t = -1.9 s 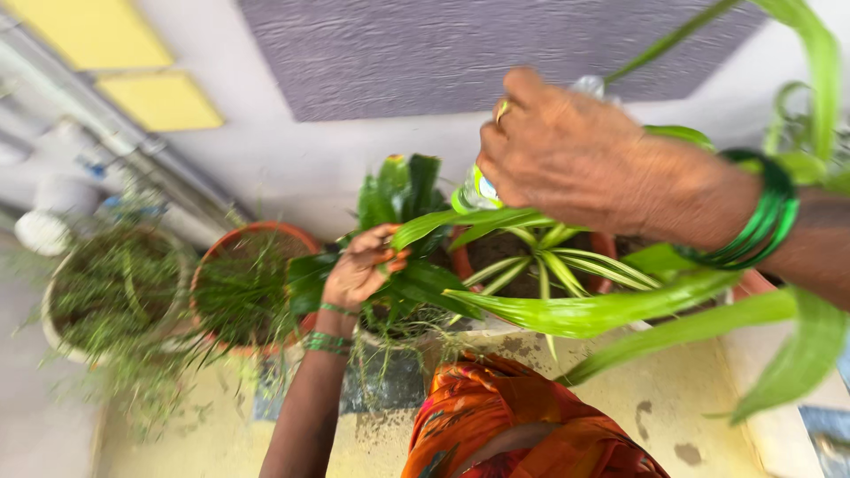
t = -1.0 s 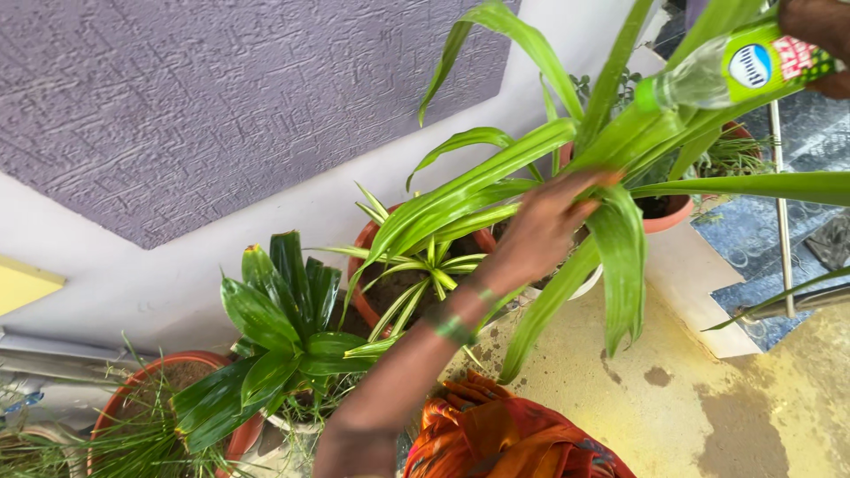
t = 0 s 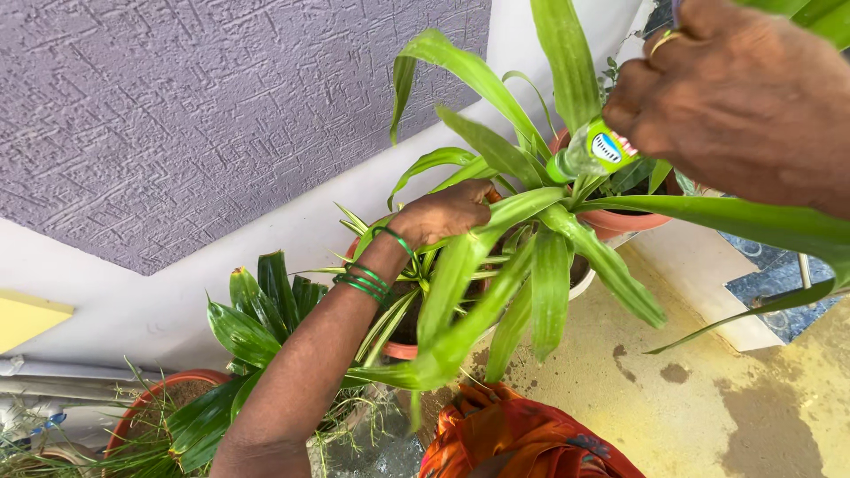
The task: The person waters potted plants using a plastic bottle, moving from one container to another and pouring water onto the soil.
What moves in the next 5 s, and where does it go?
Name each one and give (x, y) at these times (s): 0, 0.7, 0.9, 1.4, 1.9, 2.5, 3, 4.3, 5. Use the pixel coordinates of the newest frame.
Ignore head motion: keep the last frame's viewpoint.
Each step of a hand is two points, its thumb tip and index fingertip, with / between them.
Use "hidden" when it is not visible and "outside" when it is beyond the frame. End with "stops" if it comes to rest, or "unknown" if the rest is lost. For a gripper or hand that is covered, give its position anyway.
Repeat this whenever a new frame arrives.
plastic bottle with green label: (608, 143) (537, 184) (520, 188) (500, 194) (477, 221) (455, 241) (445, 246) (464, 240) (384, 263)
left hand: (486, 220)/(499, 216) (512, 205)/(499, 198) (511, 213)/(501, 203) (471, 208)/(467, 207) (462, 264)/(443, 265) (429, 314)/(453, 295) (453, 271)/(464, 278) (435, 303)/(451, 280) (393, 305)/(400, 292)
right hand: (664, 123)/(648, 104) (575, 193)/(586, 152) (557, 189)/(568, 153) (545, 175)/(530, 147) (516, 200)/(520, 174) (501, 213)/(493, 187) (495, 224)/(495, 198) (506, 216)/(501, 190) (423, 237)/(418, 214)

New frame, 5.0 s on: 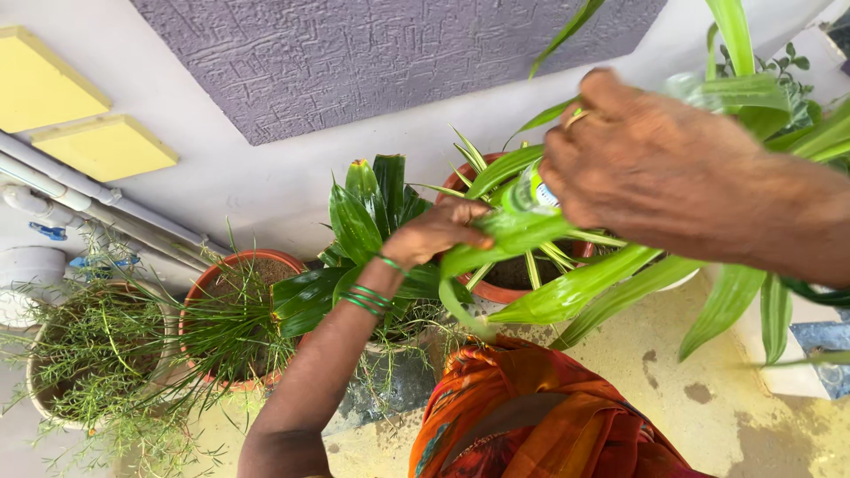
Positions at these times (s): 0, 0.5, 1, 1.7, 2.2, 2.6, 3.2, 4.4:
plastic bottle with green label: (542, 190) (486, 213) (476, 186) (533, 201) (773, 176) outside (831, 206) (791, 182)
left hand: (493, 241)/(500, 231) (444, 224)/(432, 233) (433, 263)/(437, 252) (514, 315)/(517, 291) (459, 274)/(457, 244) (665, 286)/(671, 271) (654, 221)/(655, 214) (648, 176)/(620, 193)
right hand: (601, 174)/(606, 148) (534, 192)/(531, 170) (479, 198)/(479, 182) (583, 184)/(582, 164) (835, 173)/(832, 135) outside outside (842, 171)/(845, 159)

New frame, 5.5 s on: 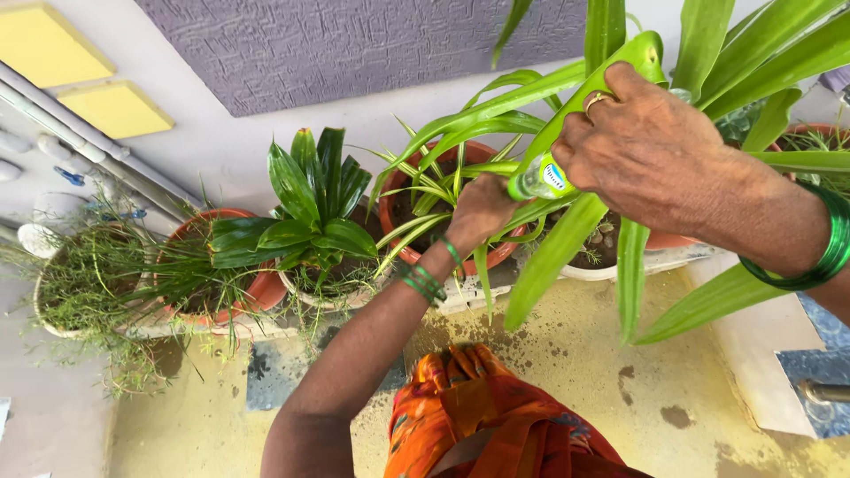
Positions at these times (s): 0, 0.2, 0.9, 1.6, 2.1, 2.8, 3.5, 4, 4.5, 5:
plastic bottle with green label: (552, 175) (534, 181) (633, 151) (682, 164) (654, 166) (628, 181) (566, 188) (503, 201) (460, 217) (365, 245)
left hand: (534, 200)/(506, 208) (515, 206)/(492, 198) (486, 206)/(474, 174) (616, 153)/(622, 159) (598, 166)/(616, 178) (584, 184)/(605, 193) (542, 213)/(524, 198) (503, 239)/(486, 227) (440, 267)/(432, 256) (397, 271)/(406, 264)
right hand: (590, 162)/(593, 144) (577, 168)/(578, 155) (670, 141)/(685, 122) (722, 153)/(729, 144) (696, 156)/(707, 148) (671, 172)/(692, 171) (597, 185)/(617, 183) (524, 190)/(535, 182) (478, 204)/(492, 196) (389, 236)/(396, 223)

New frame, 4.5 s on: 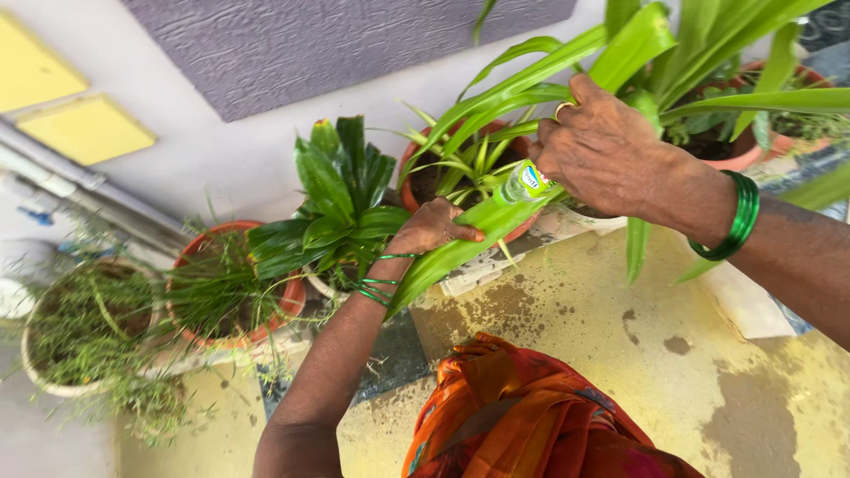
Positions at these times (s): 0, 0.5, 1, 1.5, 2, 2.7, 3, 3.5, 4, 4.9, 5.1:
plastic bottle with green label: (533, 178) (439, 220) (396, 239) (583, 134) (781, 56) outside outside (760, 179) (766, 231) (807, 367) (830, 409)
left hand: (479, 240)/(462, 231) (435, 250)/(438, 244) (392, 264)/(387, 261) (364, 252)/(363, 260) (526, 173)/(522, 168) (740, 74)/(735, 116) (725, 164)/(723, 165) (668, 201)/(683, 205) (681, 269)/(687, 254) (708, 367)/(711, 354) (729, 402)/(724, 393)
right hand: (554, 161)/(566, 151) (467, 206)/(472, 191) (418, 220)/(431, 213) (621, 118)/(614, 106) (821, 76)/(832, 36) outside outside (808, 163)/(818, 166) (806, 227)/(834, 237) (838, 369)/outside outside

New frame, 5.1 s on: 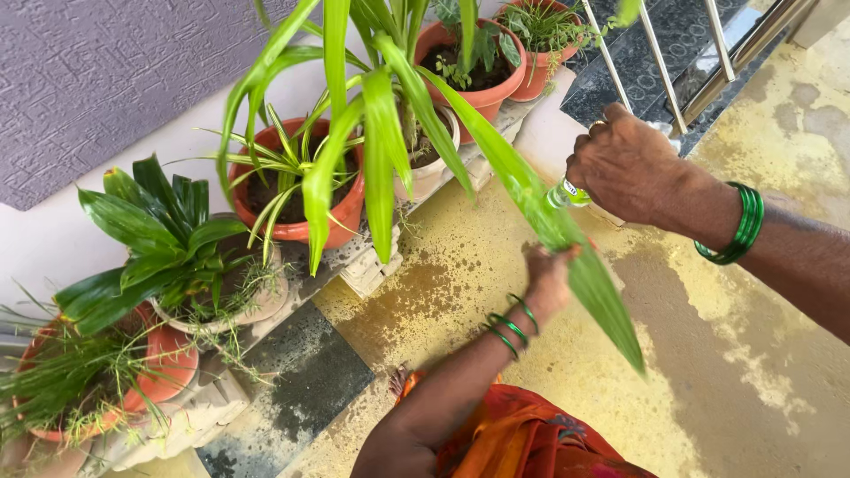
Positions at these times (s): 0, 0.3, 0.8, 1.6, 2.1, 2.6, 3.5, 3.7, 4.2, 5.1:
plastic bottle with green label: (575, 191) (606, 218) (699, 255) (637, 157) (511, 20) outside outside outside outside outside
left hand: (574, 244)/(570, 240) (610, 264)/(607, 255) (690, 305)/(693, 298) (635, 254)/(650, 251) (393, 135)/(379, 118) (391, 94)/(393, 86) (403, 19)/(377, 31) (356, 50)/(350, 63) (333, 136)/(343, 135) (380, 6)/outside
right hand: (591, 182)/(625, 179) (627, 210)/(658, 207) (730, 245)/(743, 242) (667, 147)/(668, 135) (541, 36)/outside outside outside outside outside outside

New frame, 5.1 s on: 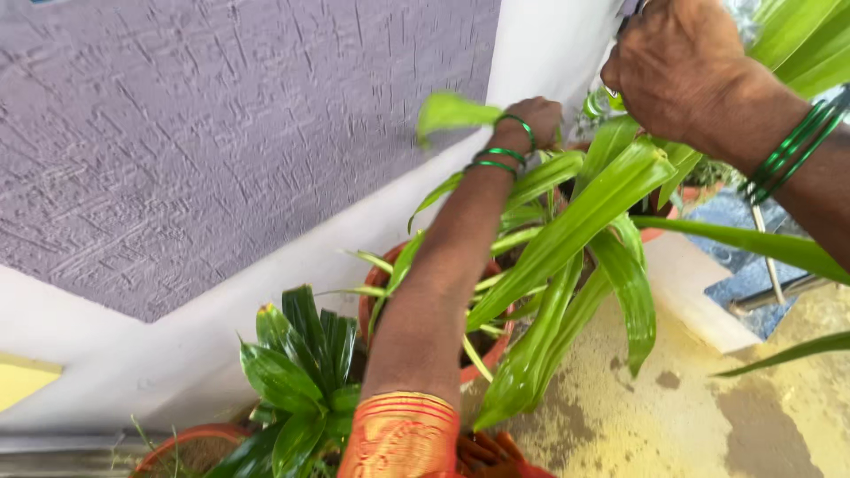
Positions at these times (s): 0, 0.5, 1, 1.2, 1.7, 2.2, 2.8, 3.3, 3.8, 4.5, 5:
plastic bottle with green label: (619, 96) (531, 169) (503, 200) (484, 213) (439, 228) (421, 231) (397, 247) (412, 241) (420, 241) (424, 244) (399, 257)
left hand: (557, 139)/(553, 122) (508, 204)/(506, 194) (510, 215)/(503, 209) (511, 223)/(491, 213) (467, 239)/(438, 235) (451, 250)/(421, 241) (415, 280)/(418, 268) (405, 279)/(417, 256) (406, 274)/(413, 257) (407, 290)/(413, 274) (399, 276)/(385, 278)
right hand: (649, 88)/(661, 78) (555, 153)/(578, 149) (528, 179)/(545, 173) (515, 191)/(531, 184) (468, 212)/(486, 206) (455, 211)/(467, 202) (432, 226)/(438, 210) (448, 220)/(453, 208) (453, 224)/(456, 207) (450, 229)/(453, 211) (431, 244)/(428, 226)

